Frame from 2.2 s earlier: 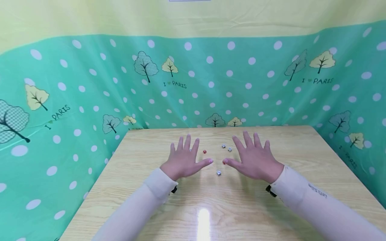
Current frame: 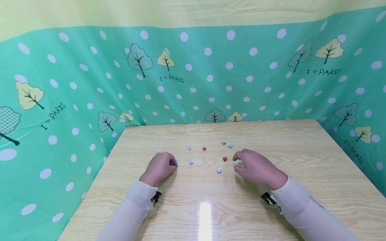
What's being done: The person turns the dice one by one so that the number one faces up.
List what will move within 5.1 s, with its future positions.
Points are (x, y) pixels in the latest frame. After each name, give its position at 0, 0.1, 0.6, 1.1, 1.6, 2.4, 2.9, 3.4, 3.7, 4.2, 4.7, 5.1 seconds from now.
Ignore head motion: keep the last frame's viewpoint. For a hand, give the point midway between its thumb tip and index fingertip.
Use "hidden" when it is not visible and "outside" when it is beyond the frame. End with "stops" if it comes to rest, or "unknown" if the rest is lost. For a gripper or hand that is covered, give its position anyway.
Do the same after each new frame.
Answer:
dark blue die: (176, 164) (175, 166) (169, 171) (164, 173) (164, 174) (165, 175) (167, 176) stops
white die: (219, 171) (219, 171) (219, 171) (219, 171) (219, 171) (219, 171) (219, 171) (219, 171) (219, 169) (219, 171) (220, 173) (225, 177)
left hand: (173, 168) (173, 169) (167, 174) (162, 178) (162, 179) (164, 179) (165, 179) stops
right hand: (234, 165) (234, 165) (233, 167) (231, 169) (230, 168) (221, 171) (220, 170) (218, 171) (217, 171) (217, 174) (219, 176) (224, 180)

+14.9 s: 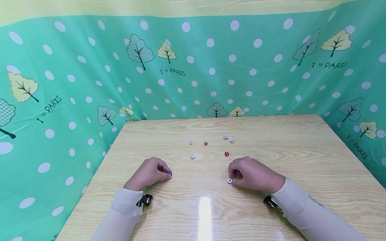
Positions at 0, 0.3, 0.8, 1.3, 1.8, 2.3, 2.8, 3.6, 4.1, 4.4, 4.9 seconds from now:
white die: (230, 181) (230, 181) (235, 174) (253, 160) (272, 155) (276, 153) stops
right hand: (231, 184) (229, 185) (234, 178) (253, 163) (270, 158) (276, 156) (276, 155) (244, 154) (229, 154) (225, 156) (226, 158)

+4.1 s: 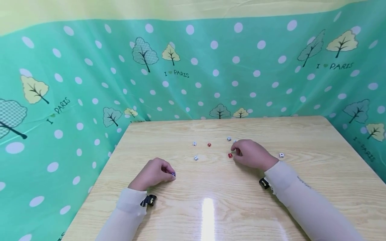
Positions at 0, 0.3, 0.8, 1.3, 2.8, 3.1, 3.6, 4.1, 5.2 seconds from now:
red die: (230, 155) (230, 155) (231, 155) (234, 164) (237, 186) stops
right hand: (232, 155) (229, 157) (229, 160) (233, 168) (237, 190) stops

